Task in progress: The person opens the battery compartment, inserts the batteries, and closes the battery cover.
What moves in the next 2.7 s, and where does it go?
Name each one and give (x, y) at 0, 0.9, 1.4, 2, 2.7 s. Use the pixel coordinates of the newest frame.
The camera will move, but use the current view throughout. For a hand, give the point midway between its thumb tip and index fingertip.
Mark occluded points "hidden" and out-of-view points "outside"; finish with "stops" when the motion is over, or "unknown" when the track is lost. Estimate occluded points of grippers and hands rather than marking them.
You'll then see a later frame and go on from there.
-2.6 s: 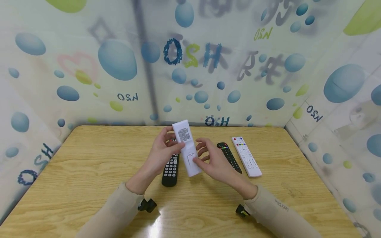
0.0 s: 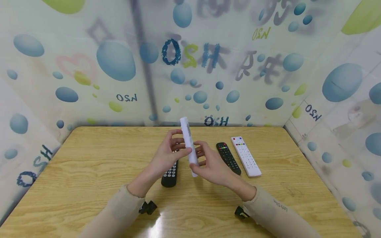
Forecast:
white remote control: (189, 147) (177, 145) (167, 149) (157, 153) (153, 159)
left hand: (184, 139) (173, 137) (165, 140) (155, 145) (153, 155)
right hand: (188, 154) (189, 154) (193, 155) (196, 155) (196, 157)

